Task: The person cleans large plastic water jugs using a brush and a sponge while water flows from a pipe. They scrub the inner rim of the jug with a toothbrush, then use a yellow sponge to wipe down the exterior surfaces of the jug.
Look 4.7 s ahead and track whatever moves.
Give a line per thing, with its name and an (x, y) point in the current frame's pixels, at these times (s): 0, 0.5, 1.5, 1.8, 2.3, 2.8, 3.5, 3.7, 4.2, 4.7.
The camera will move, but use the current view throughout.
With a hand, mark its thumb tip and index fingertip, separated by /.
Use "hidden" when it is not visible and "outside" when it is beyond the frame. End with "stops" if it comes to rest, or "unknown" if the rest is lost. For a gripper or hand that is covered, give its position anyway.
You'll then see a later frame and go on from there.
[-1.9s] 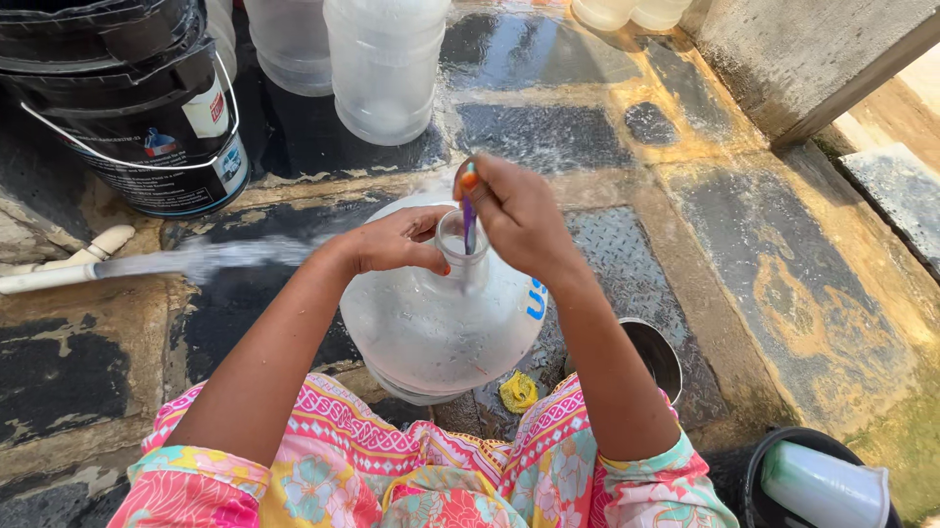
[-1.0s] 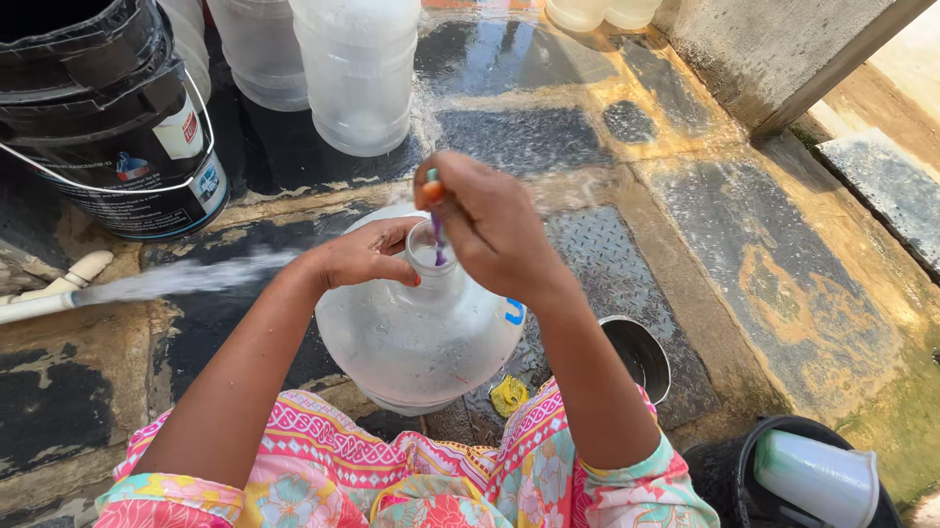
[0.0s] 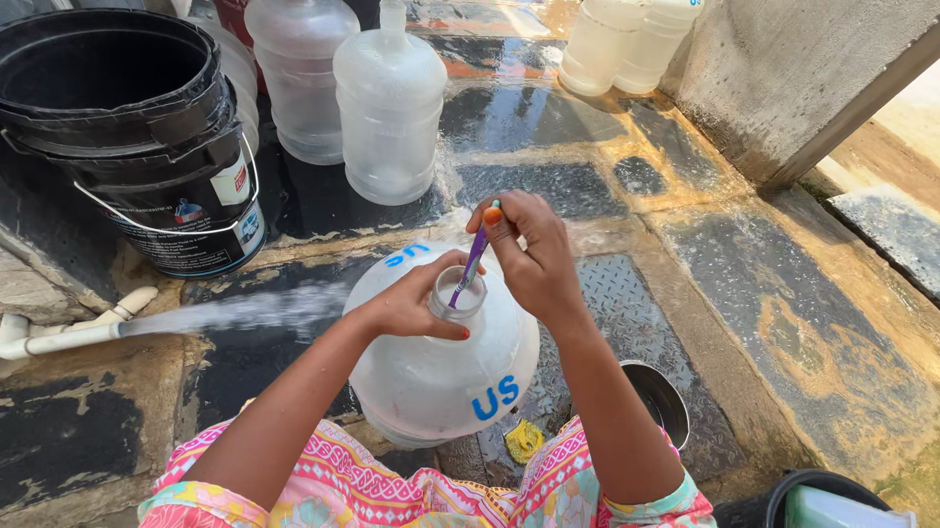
purple toothbrush: (474, 257) (482, 255) (467, 268) (468, 266) (478, 266) (464, 263) (443, 269) (452, 255) (476, 263) (472, 264)
left hand: (464, 333)/(474, 264) (496, 325)/(467, 260) (469, 342)/(475, 291) (494, 332)/(456, 256) (457, 351)/(461, 255) (485, 304)/(449, 252) (480, 311)/(478, 233) (489, 290)/(467, 238) (480, 306)/(475, 247) (501, 314)/(467, 262)
right hand: (483, 221)/(479, 233) (495, 211)/(487, 219) (475, 226)/(469, 236) (486, 233)/(482, 235) (482, 237)/(482, 246) (471, 239)/(469, 245) (451, 242)/(454, 248) (456, 227)/(463, 225) (490, 221)/(478, 239) (486, 213)/(479, 227)

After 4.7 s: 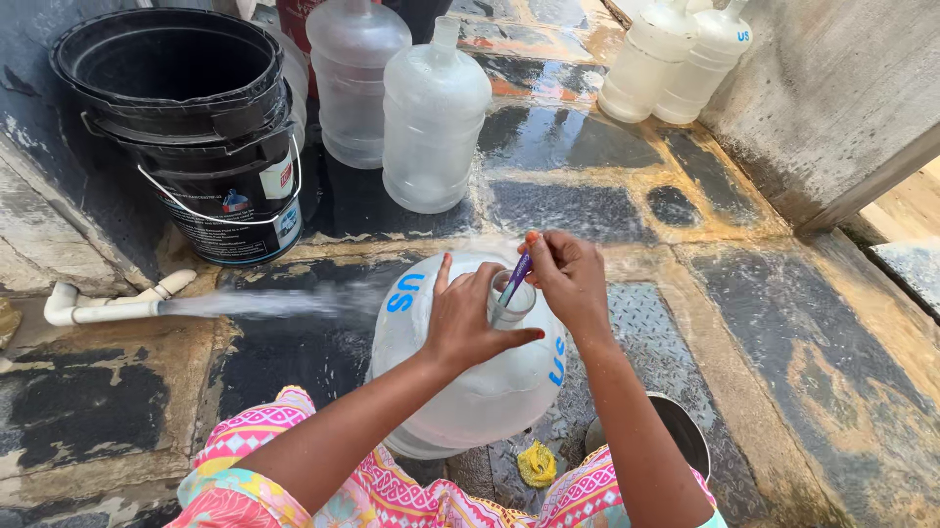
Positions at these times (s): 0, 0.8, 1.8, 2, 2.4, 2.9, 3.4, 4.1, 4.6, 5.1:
purple toothbrush: (513, 283) (510, 272) (507, 271) (505, 273) (501, 276) (507, 289) (504, 283) (503, 279) (507, 276) (488, 309)
left hand: (536, 334)/(507, 281) (520, 325)/(492, 268) (517, 318)/(491, 262) (516, 319)/(491, 262) (517, 321)/(488, 263) (493, 352)/(506, 282) (524, 322)/(522, 275) (522, 321)/(520, 270) (525, 328)/(505, 275) (482, 364)/(501, 292)
right hand: (531, 237)/(522, 249) (539, 241)/(530, 254) (526, 252)/(522, 250) (516, 259)/(516, 252) (513, 252)/(514, 255) (515, 259)/(517, 266) (507, 267)/(507, 269) (514, 264)/(510, 257) (511, 259)/(515, 258) (494, 290)/(492, 288)

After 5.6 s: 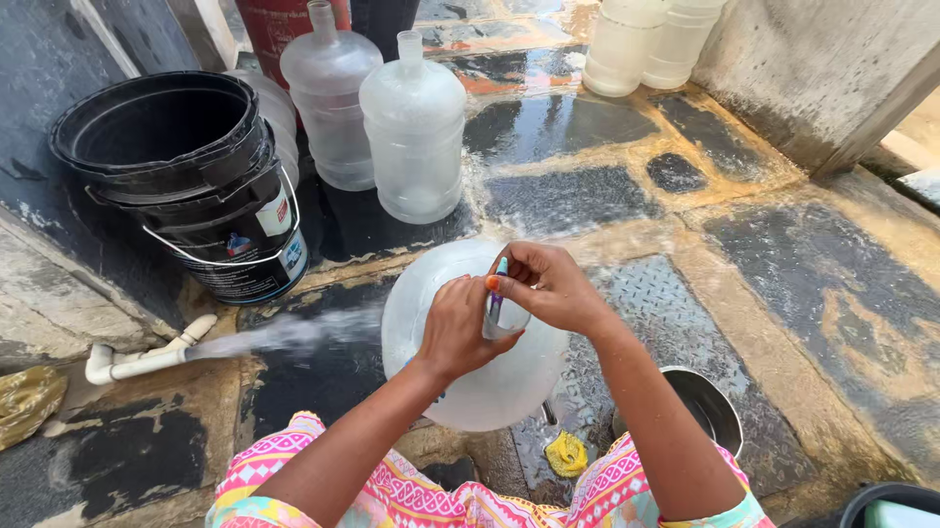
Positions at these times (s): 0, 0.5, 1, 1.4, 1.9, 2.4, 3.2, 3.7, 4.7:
clear plastic water jug with blue US lettering: (474, 340) (443, 343) (461, 343) (458, 329) (451, 347) (464, 342) (458, 339) (454, 332) (429, 337)
purple toothbrush: (496, 296) (477, 281) (492, 305) (494, 276) (482, 303) (488, 298) (484, 290) (495, 283) (471, 283)
left hand: (520, 329)/(494, 282) (487, 329)/(477, 268) (483, 354)/(492, 282) (501, 321)/(480, 271) (473, 357)/(483, 281) (495, 350)/(485, 269) (482, 347)/(488, 281) (503, 330)/(491, 270) (477, 320)/(459, 263)
right hand: (491, 281)/(501, 279) (484, 270)/(501, 274) (499, 287)/(496, 284) (497, 261)/(512, 268) (489, 293)/(484, 289) (487, 300)/(487, 290) (486, 274)/(486, 271) (502, 267)/(500, 269) (480, 270)/(488, 275)

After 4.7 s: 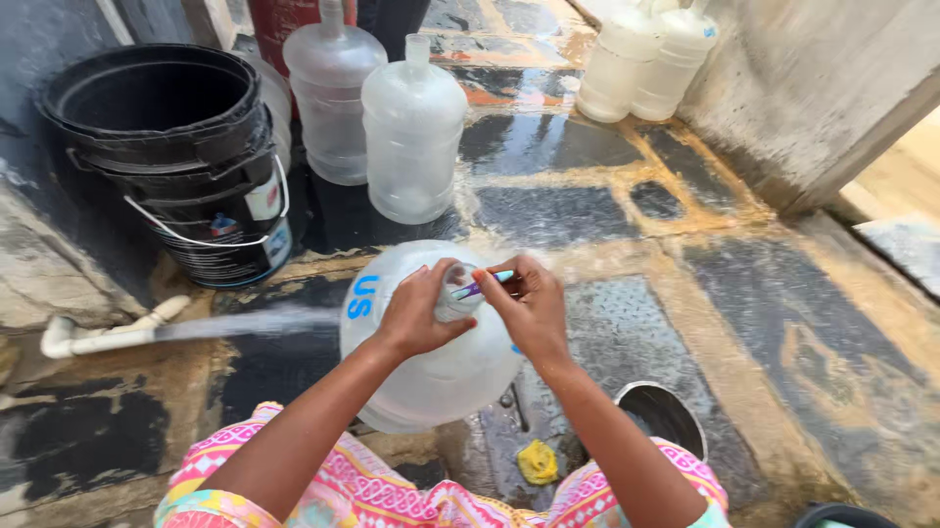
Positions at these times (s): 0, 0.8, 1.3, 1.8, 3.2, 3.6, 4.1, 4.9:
clear plastic water jug with blue US lettering: (432, 340) (474, 345) (464, 343) (460, 337) (460, 337) (461, 337) (458, 351) (455, 347)
purple toothbrush: (474, 287) (514, 295) (515, 296) (502, 289) (499, 289) (501, 293) (517, 310) (517, 294)
left hand: (480, 324)/(464, 268) (499, 350)/(501, 284) (517, 357)/(493, 289) (497, 329)/(489, 268) (498, 342)/(491, 276) (502, 333)/(491, 277) (498, 363)/(513, 294) (516, 343)/(498, 285)
right hand: (484, 274)/(492, 280) (517, 273)/(516, 275) (518, 265)/(511, 280) (516, 263)/(508, 277) (501, 272)/(509, 279) (511, 268)/(518, 278) (522, 281)/(522, 294) (531, 273)/(525, 273)

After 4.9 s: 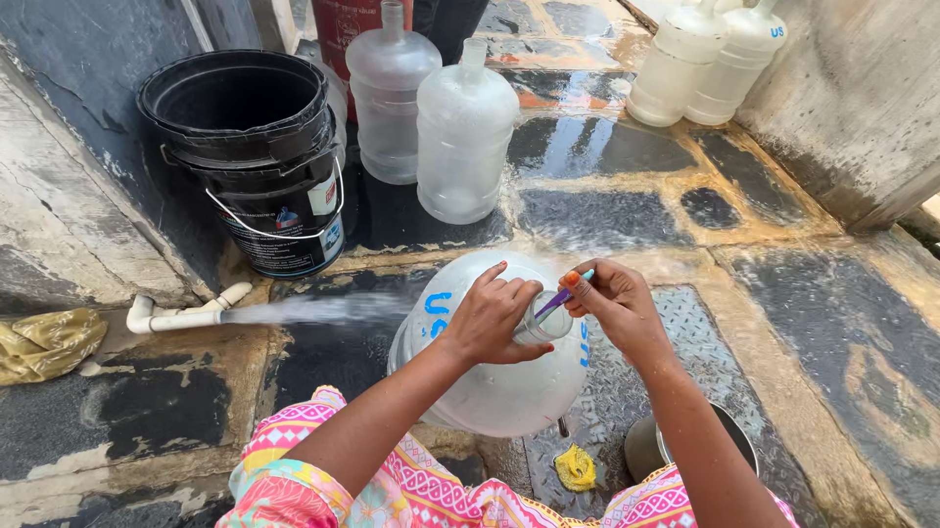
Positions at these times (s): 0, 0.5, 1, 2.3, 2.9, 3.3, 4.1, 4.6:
clear plastic water jug with blue US lettering: (491, 346) (498, 334) (494, 333) (507, 348) (495, 336) (505, 339) (530, 330) (508, 342)
purple toothbrush: (555, 302) (549, 287) (556, 296) (555, 313) (740, 340) (688, 452) stops
yellow sponge: (574, 468) (574, 468) (574, 468) (574, 468) (574, 468) (574, 468) (592, 404) (603, 311)
left hand: (551, 350)/(539, 292) (546, 336)/(538, 277) (540, 323)/(536, 275) (545, 360)/(558, 303) (531, 350)/(539, 296) (532, 332)/(535, 287) (554, 323)/(542, 277) (537, 297)/(518, 266)
right hand: (575, 283)/(567, 283) (561, 283)/(556, 277) (567, 275)/(566, 277) (554, 289)/(557, 299) (769, 312)/(765, 317) (603, 473)/(602, 454) (592, 401)/(592, 404) (597, 311)/(596, 290)

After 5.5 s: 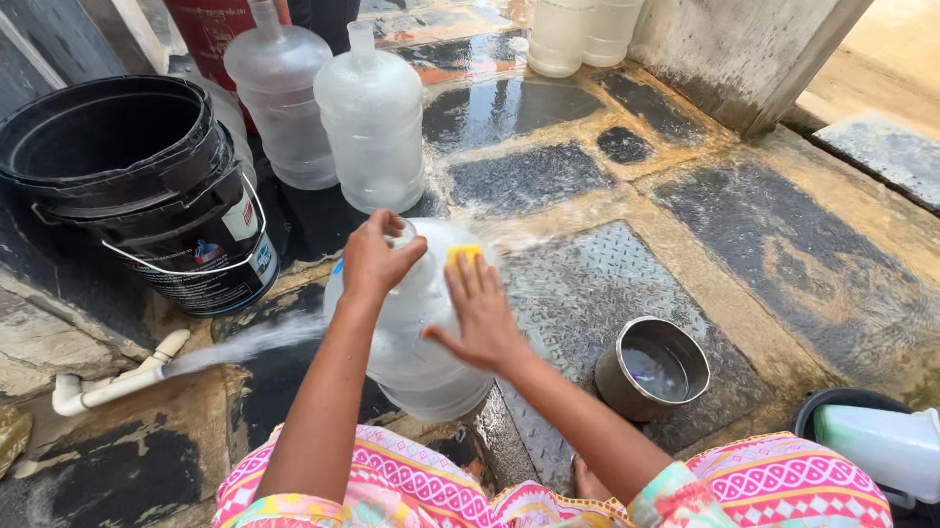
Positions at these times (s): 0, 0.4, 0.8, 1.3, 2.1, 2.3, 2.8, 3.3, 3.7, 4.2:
clear plastic water jug with blue US lettering: (414, 323) (412, 321) (382, 321) (379, 316) (370, 311) (366, 311) (348, 337) (351, 316) (368, 325) (370, 334)
yellow sponge: (464, 257) (447, 254) (404, 270) (448, 263) (439, 258) (471, 266) (505, 330) (487, 316) (468, 302) (436, 277)
left hand: (424, 245)/(399, 229) (410, 265)/(388, 241) (344, 278)/(322, 265) (333, 263)/(311, 254) (293, 266)/(281, 261) (274, 278)/(263, 268) (251, 298)/(239, 290) (243, 313)/(219, 307) (252, 290)/(223, 297) (265, 287)/(236, 293)
right hand: (428, 328)/(450, 270) (437, 276)/(447, 240) (406, 333)/(392, 279) (476, 296)/(455, 264) (449, 318)/(429, 279) (464, 309)/(459, 291) (512, 331)/(468, 355) (486, 303)/(465, 328) (473, 276)/(473, 284) (430, 304)/(439, 280)

